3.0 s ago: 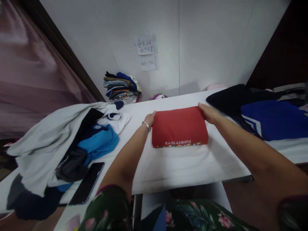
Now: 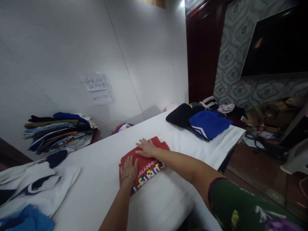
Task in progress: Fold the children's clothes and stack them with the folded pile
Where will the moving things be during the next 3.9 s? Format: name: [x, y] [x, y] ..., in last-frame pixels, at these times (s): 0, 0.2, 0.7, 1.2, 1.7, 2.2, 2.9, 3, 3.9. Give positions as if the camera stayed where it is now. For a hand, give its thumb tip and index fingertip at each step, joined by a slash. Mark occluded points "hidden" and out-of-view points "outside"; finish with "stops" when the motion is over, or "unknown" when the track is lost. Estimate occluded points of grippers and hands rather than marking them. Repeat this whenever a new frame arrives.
red polo shirt: [143, 163] [144, 164] [151, 161] [151, 162] [150, 161] [151, 166] [158, 175] [157, 175] [163, 159]
left hand: [136, 160]/[132, 156] [137, 161]/[133, 157] [139, 160]/[135, 157] [135, 161]/[133, 158] [128, 165]/[123, 169] [130, 170]/[132, 171] [146, 189]/[146, 186] [146, 191]/[146, 187] [147, 187]/[144, 180]
right hand: [136, 153]/[136, 145] [139, 151]/[142, 145] [156, 143]/[157, 142] [170, 152]/[169, 148] [173, 166]/[172, 155] [179, 166]/[177, 160] [168, 167]/[163, 168] [167, 167]/[162, 167] [178, 149]/[173, 150]

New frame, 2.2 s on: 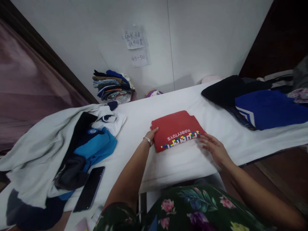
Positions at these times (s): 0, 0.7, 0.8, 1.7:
red polo shirt: [177, 130] [182, 139] [182, 139] [190, 129]
left hand: [159, 127]/[160, 129] [171, 144]/[170, 143] [171, 146]/[171, 143] [172, 143]/[169, 139]
right hand: [205, 140]/[204, 134] [193, 136]/[187, 135] [193, 136]/[187, 134] [210, 125]/[204, 124]

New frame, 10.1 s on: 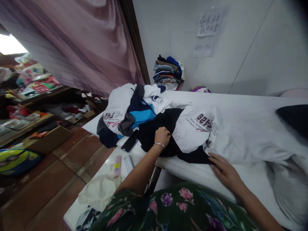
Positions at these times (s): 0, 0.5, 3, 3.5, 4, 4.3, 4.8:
white and black zip hoodie: [200, 135] [198, 134] [220, 124] [209, 129] [211, 127] [216, 125] [214, 126]
left hand: [170, 136]/[170, 135] [165, 131]/[166, 132] [217, 59]/[215, 54] [181, 126]/[177, 124] unknown

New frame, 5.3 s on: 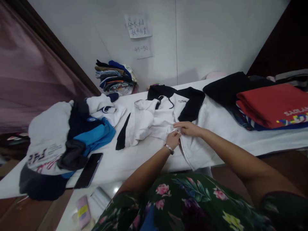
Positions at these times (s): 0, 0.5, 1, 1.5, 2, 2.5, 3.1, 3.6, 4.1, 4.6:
left hand: [181, 133]/[181, 136] [179, 133]/[178, 137] [181, 133]/[180, 138] [182, 151]/[179, 156] [175, 157]/[174, 162] [130, 142]/[132, 142] [131, 142]/[131, 142] [161, 145]/[163, 139] [166, 153]/[170, 146] [166, 150]/[172, 155]
right hand: [183, 129]/[174, 128] [182, 130]/[176, 131] [182, 128]/[181, 131] [189, 114]/[191, 114] [176, 157]/[172, 156] [177, 159]/[179, 162] [176, 159]/[178, 162] [168, 153]/[167, 150] [168, 151]/[169, 152] [167, 149]/[170, 150]

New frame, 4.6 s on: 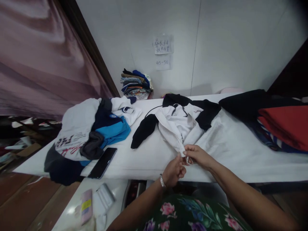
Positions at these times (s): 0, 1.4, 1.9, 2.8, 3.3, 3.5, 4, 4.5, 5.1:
left hand: [181, 154]/[186, 161] [184, 157]/[182, 158] [184, 159]/[181, 160] [184, 159]/[182, 161] [184, 159]/[181, 162] [184, 159]/[181, 162] [184, 159]/[181, 162] [184, 159]/[181, 163] [182, 162]/[179, 165]
right hand: [183, 153]/[185, 154] [188, 164]/[186, 166] [187, 165]/[186, 160] [186, 164]/[187, 158] [186, 164]/[187, 158] [186, 162]/[188, 156] [186, 164]/[188, 158] [186, 163]/[188, 157] [184, 161]/[188, 155]

